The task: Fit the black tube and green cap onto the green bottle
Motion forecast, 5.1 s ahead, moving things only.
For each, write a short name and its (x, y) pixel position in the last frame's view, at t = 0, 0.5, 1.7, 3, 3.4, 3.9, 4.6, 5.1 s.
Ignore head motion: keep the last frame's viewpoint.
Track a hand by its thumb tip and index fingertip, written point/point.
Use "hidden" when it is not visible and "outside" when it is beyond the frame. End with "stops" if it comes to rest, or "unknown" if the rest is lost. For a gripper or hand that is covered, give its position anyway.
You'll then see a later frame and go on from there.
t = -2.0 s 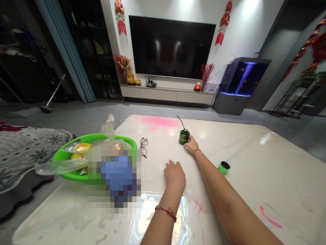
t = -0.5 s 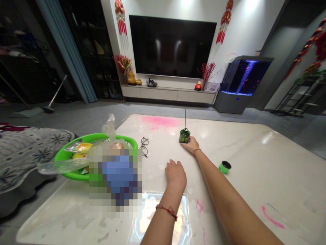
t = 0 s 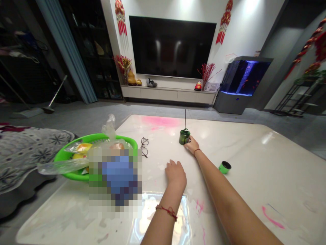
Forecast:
green glass bottle: (184, 137) (185, 137) (178, 134) stops
left hand: (183, 172)/(178, 166) (183, 172)/(178, 166) (183, 172)/(178, 166) (183, 172)/(178, 165) (178, 167)/(175, 153) (176, 157)/(178, 139) (174, 155)/(176, 154) (177, 156)/(179, 155)
right hand: (185, 146)/(186, 139) (182, 144)/(188, 134) (181, 143)/(184, 138) (187, 154)/(189, 148) (198, 166)/(200, 147) (212, 157)/(202, 141) (179, 127)/(182, 121) (178, 126)/(177, 125)

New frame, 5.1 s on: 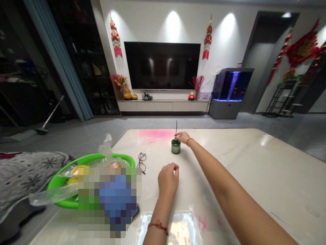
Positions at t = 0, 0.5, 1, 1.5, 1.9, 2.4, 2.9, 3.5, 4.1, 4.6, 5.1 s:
thin black tube: (176, 131) (174, 133) (172, 130) (170, 131) (170, 131) (171, 131) (171, 130) (171, 129) (174, 144) (172, 149) (178, 152)
left hand: (176, 170)/(178, 169) (178, 171)/(180, 170) (179, 173)/(183, 171) (177, 174)/(180, 172) (177, 174)/(180, 172) (179, 175)/(182, 174) (181, 175)/(184, 174) (183, 175)/(185, 174) (175, 160)/(176, 160) (177, 164)/(178, 165) (182, 167)/(184, 168)

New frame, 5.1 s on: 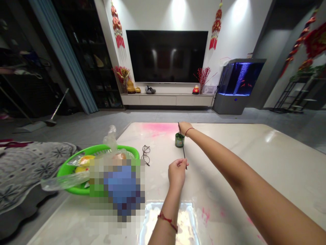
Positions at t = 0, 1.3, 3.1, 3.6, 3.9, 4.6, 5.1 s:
thin black tube: (183, 145) (177, 144) (176, 137) (207, 143) (212, 137) (214, 145) (217, 151)
thin white stick: hidden (182, 125) (185, 136) (198, 163) (198, 163) (203, 161) (206, 164)
left hand: (186, 159)/(187, 161) (179, 159)/(180, 161) (174, 164)/(172, 167) (196, 171)/(194, 173) (203, 173)/(203, 175) (185, 165)/(185, 162) (178, 173)/(178, 168)
right hand: (180, 132)/(180, 129) (191, 120)/(189, 119) (190, 139)/(189, 137) (199, 166)/(197, 162) (200, 165)/(200, 163) (207, 168)/(207, 166) (210, 168)/(211, 167)

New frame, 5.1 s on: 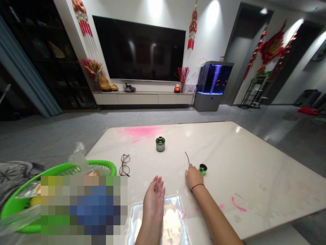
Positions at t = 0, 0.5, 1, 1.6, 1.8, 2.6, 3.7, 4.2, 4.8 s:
green glass bottle: (160, 144) (160, 144) (160, 150) (164, 174) (164, 174) (164, 175) (165, 173) stops
green cap: (203, 169) (203, 169) (203, 169) (203, 169) (203, 169) (168, 160) (166, 165) (166, 164) (168, 167)
left hand: (158, 183)/(158, 179) (157, 177)/(158, 176) (155, 178)/(154, 175) (153, 177)/(155, 174) (153, 176)/(155, 174) (157, 176)/(158, 173) stops
right hand: (188, 170)/(189, 169) (161, 150)/(167, 140) (156, 153)/(160, 144) (166, 174)/(171, 155) (196, 157)/(195, 153) (167, 164)/(174, 163) (165, 174)/(166, 159) (175, 162)/(172, 159) (177, 160)/(178, 155)

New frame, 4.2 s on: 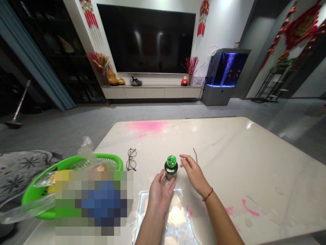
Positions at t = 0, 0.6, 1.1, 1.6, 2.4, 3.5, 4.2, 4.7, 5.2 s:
green glass bottle: (171, 170) (173, 171) (174, 167) (174, 168) (173, 160) stops
thin black tube: (197, 161) (197, 161) (197, 161) (197, 161) (189, 158) (180, 160) (184, 163) stops
green cap: (172, 161) (174, 165) (174, 159) (174, 159) (173, 151) stops
thin white stick: (193, 166) (193, 166) (193, 166) (193, 166) (187, 157) hidden hidden hidden hidden
left hand: (164, 173)/(164, 170) (165, 173)/(166, 170) (164, 172)/(168, 168) (159, 173)/(162, 167) (160, 174)/(162, 167) (155, 170)/(161, 164) (165, 166)/(158, 175) (165, 162)/(155, 175) (148, 156)/(154, 178)
right hand: (181, 160)/(179, 156) (183, 157)/(184, 152) (174, 167)/(175, 153) (173, 176)/(175, 159) (189, 159)/(190, 160) (181, 165)/(179, 164) (194, 164)/(193, 168) (188, 159)/(198, 168) (205, 155)/(201, 172)

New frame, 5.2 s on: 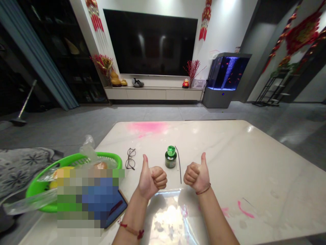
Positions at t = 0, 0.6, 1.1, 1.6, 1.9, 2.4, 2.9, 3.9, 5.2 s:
green glass bottle: (171, 160) (171, 160) (171, 160) (170, 162) (169, 165) (169, 168) stops
green cap: (171, 150) (171, 150) (171, 150) (171, 153) (169, 156) (168, 159) (169, 163) stops
left hand: (146, 155)/(151, 177) (162, 157)/(164, 174) (155, 157)/(162, 156) (154, 159)/(165, 156) (153, 159)/(164, 156) (164, 161)/(165, 157) (165, 165)/(167, 160) (172, 174)/(170, 159) (170, 175)/(165, 161)
right hand: (201, 156)/(197, 172) (185, 152)/(186, 167) (172, 164)/(177, 152) (175, 166)/(175, 156) (175, 165)/(174, 158) (177, 166)/(174, 160) (179, 167)/(174, 166) (168, 164)/(170, 161) (168, 168)/(171, 157)

